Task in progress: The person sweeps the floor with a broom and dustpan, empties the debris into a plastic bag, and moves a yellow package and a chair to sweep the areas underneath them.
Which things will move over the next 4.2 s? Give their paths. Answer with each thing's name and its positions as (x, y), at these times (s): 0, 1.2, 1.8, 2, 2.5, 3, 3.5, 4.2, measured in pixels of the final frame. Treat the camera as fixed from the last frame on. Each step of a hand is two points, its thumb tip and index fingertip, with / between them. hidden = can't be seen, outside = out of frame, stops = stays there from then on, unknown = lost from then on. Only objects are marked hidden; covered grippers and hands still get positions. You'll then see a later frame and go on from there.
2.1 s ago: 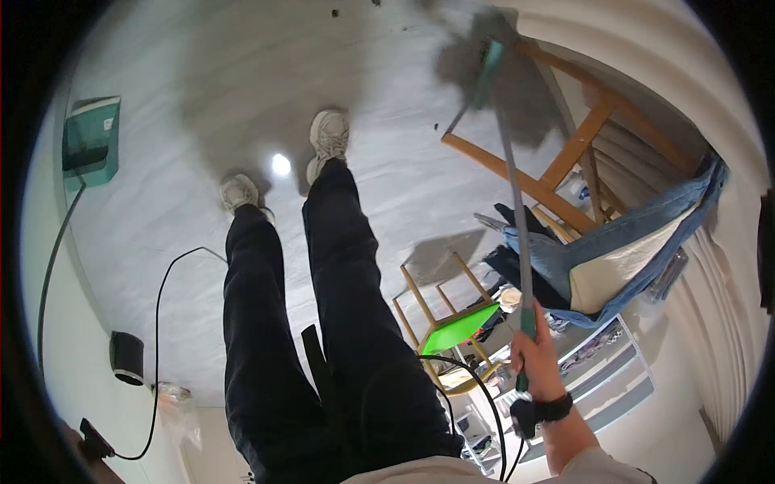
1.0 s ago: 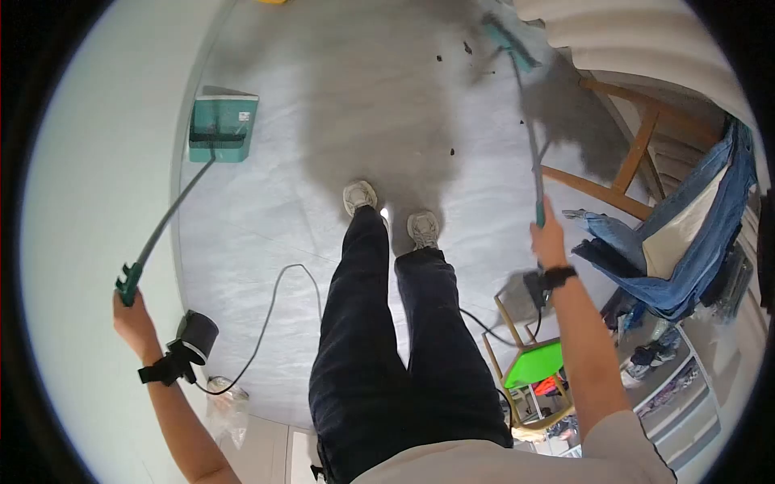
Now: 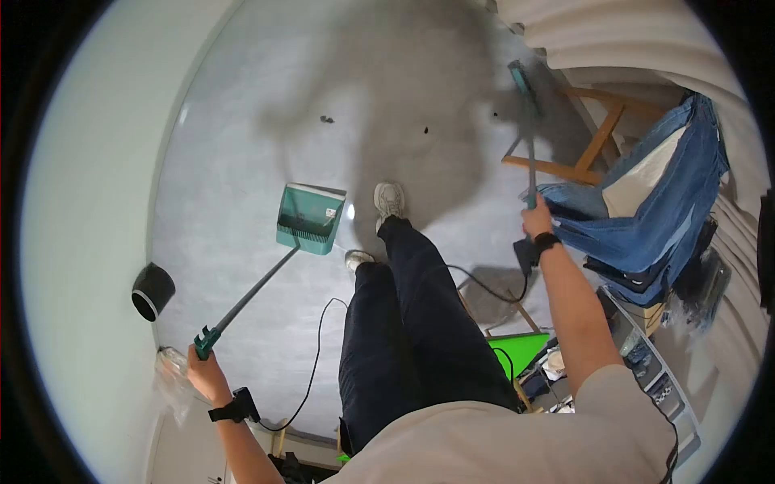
green broom with gray pole: (529, 136) (381, 245) (318, 166) (319, 198) (369, 256) (389, 97) (386, 244) (286, 298)
green long-handled dustpan: (309, 221) (273, 304) (268, 322) (265, 324) (267, 323) (276, 305) (275, 318) (295, 390)
left hand: (205, 347)/(198, 344) (268, 405)/(261, 403) (272, 410)/(266, 408) (271, 408)/(266, 407) (279, 407)/(274, 405) (274, 413)/(268, 412) (272, 411)/(267, 410) (306, 447)/(303, 446)
right hand: (524, 212)/(534, 193) (433, 320)/(434, 292) (390, 207)/(377, 184) (396, 247)/(379, 223) (470, 337)/(460, 313) (431, 139)/(431, 125) (459, 314)/(449, 288) (348, 309)/(338, 295)

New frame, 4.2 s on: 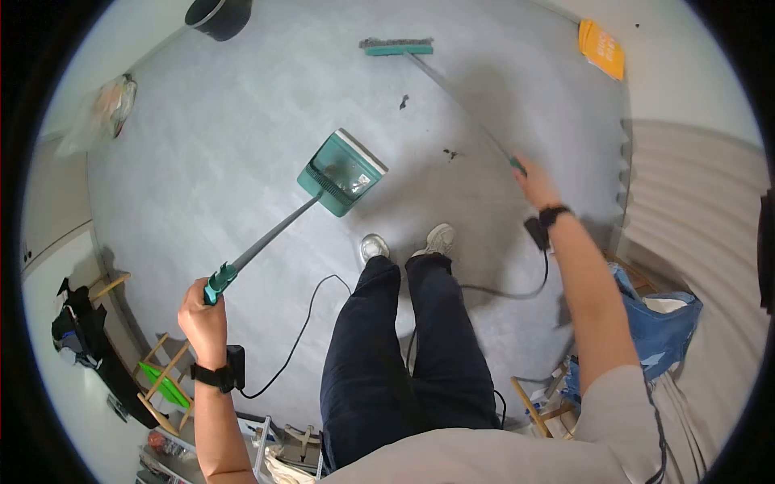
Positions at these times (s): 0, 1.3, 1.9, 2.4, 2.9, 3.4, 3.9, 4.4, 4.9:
green broom with gray pole: (460, 103) (554, 223) (497, 256) (494, 225) (455, 252) (422, 278) (487, 263) (546, 275) (465, 323)
green long-handled dustpan: (340, 175) (433, 188) (428, 193) (370, 212) (348, 222) (315, 244) (330, 248) (355, 270) (352, 279)
left hand: (211, 291)/(208, 283) (347, 263)/(340, 250) (339, 271)/(330, 256) (283, 295)/(270, 286) (263, 320)/(251, 311) (246, 337)/(236, 328) (246, 338)/(235, 330) (265, 348)/(252, 342) (259, 360)/(245, 354)
right hand: (515, 172)/(517, 155) (553, 301)/(562, 281) (534, 356)/(539, 330) (509, 316)/(518, 291) (508, 363)/(513, 333) (461, 364)/(466, 336) (509, 362)/(519, 338) (534, 339)/(544, 322) (487, 413)/(494, 391)

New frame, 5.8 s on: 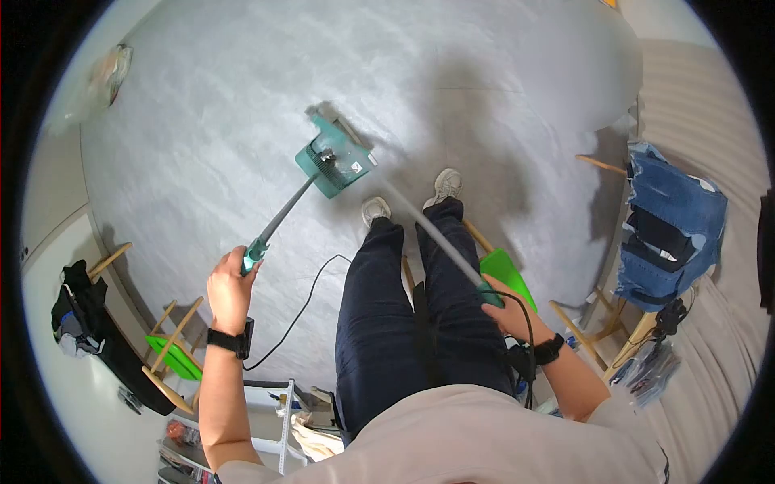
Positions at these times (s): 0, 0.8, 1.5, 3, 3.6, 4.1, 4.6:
green broom with gray pole: (412, 212) (388, 156) (317, 109) (195, 159) (296, 296) (279, 338) (301, 333)
green long-handled dustpan: (333, 161) (310, 204) (316, 237) (347, 281) (366, 286) (381, 291) (389, 296)
left hand: (256, 264)/(243, 251) (244, 321)/(232, 316) (290, 382)/(279, 383) (344, 407)/(344, 413) (364, 410)/(368, 416) (403, 413)/(406, 417) (411, 404)/(416, 408)
right hand: (487, 310)/(486, 276) (439, 248)/(440, 216) (417, 150)/(398, 124) (238, 129)/(222, 126) (317, 256)/(304, 259) (272, 306)/(263, 312) (299, 305)/(292, 310)

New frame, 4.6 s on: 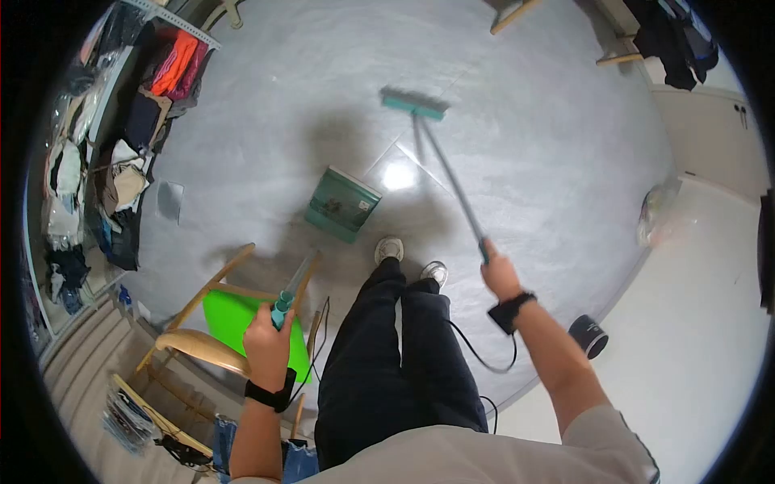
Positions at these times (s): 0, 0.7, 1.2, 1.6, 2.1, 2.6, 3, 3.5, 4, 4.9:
green broom with gray pole: (449, 173) (468, 234) (536, 244) (530, 254) (472, 294) (459, 306) (479, 293) (489, 277) (415, 312) (274, 312)
green long-handled dustpan: (341, 206) (350, 209) (352, 211) (352, 211) (352, 211) (352, 211) (352, 211) (347, 196) (331, 181) (335, 175)
wooden chair with green seat: (242, 329) (242, 329) (256, 348) (250, 338) (227, 367) (223, 388) (216, 396) stops
left hand: (291, 314)/(274, 310) (324, 337)/(301, 326) (254, 365)/(222, 377) (249, 365)/(234, 370) (233, 412)/(222, 414) (224, 422)/(215, 432) (332, 397)/(300, 363) (286, 321)/(272, 309) (258, 279)/(247, 255) (142, 244)/(141, 240)
right hand: (487, 263)/(487, 237) (527, 336)/(530, 309) (563, 332)/(568, 308) (557, 335)/(562, 312) (502, 371)/(510, 348) (481, 372)/(491, 353) (497, 367)/(507, 358) (516, 364)/(524, 358) (430, 409)/(440, 404) (260, 385)/(261, 393)

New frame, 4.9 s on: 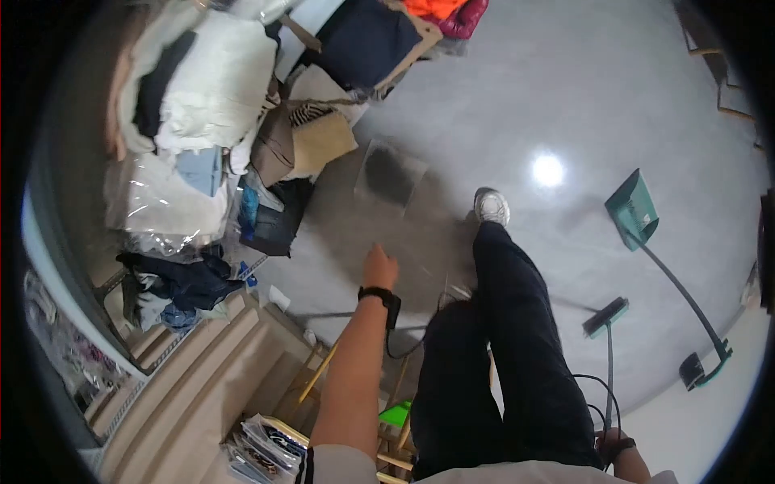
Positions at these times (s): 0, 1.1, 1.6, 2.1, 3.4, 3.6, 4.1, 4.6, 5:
green broom with gray pole: (609, 363) (594, 343) (597, 344) (594, 348) (632, 364) (632, 354) (566, 314) (360, 353) (318, 368)
clear plastic bag: (390, 175) (402, 159) (252, 110) (151, 132) hidden hidden hidden hidden hidden
left hand: (388, 257)/(378, 247) (387, 172)/(377, 177) (165, 227)/(179, 189) (58, 177)/(70, 162) (602, 369)/(621, 346) (602, 404)/(621, 389) (448, 431)/(454, 420) (363, 445)/(361, 439) (372, 445)/(371, 439)
right hand: (594, 438)/(597, 444) (579, 418)/(581, 422) (565, 417)/(571, 409) (558, 400)/(561, 406) (610, 460)/(616, 453) (634, 468)/(641, 457) (630, 434)/(643, 431) (438, 402)/(455, 394) (349, 377)/(361, 369)

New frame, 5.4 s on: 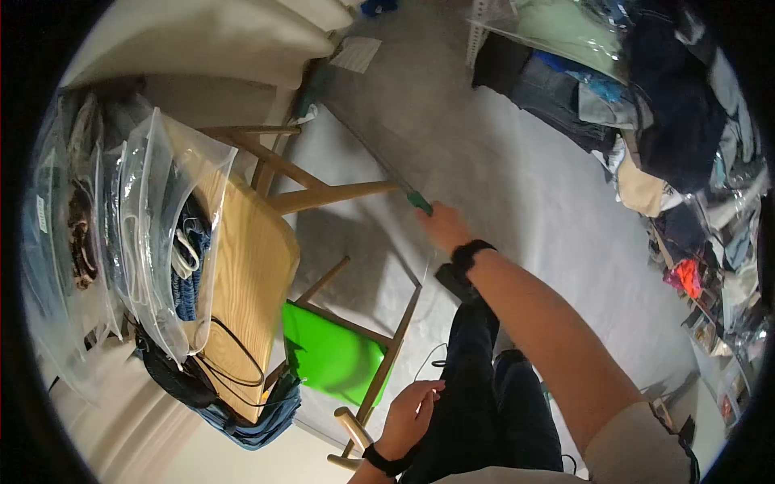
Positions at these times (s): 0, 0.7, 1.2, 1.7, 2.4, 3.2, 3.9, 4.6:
green broom with gray pole: (363, 143) (510, 234) (433, 160) (398, 146) (402, 150) (444, 89) (463, 123) (479, 92)
white sheet of paper: (356, 53) (460, 112) (490, 157) stops
left hand: (431, 393)/(442, 385) (448, 395)/(458, 384) (434, 392)/(443, 380) (428, 388)/(436, 378) (427, 386)/(437, 375) (422, 380)/(431, 371) (427, 381)/(435, 371) (459, 369)/(468, 356)
right hand: (421, 212)/(436, 219) (578, 357)/(581, 369) (522, 262)/(530, 277) (460, 217)/(474, 228) (505, 200)/(523, 203) (515, 153)/(532, 179) (541, 221)/(553, 249) (559, 186)/(559, 223)

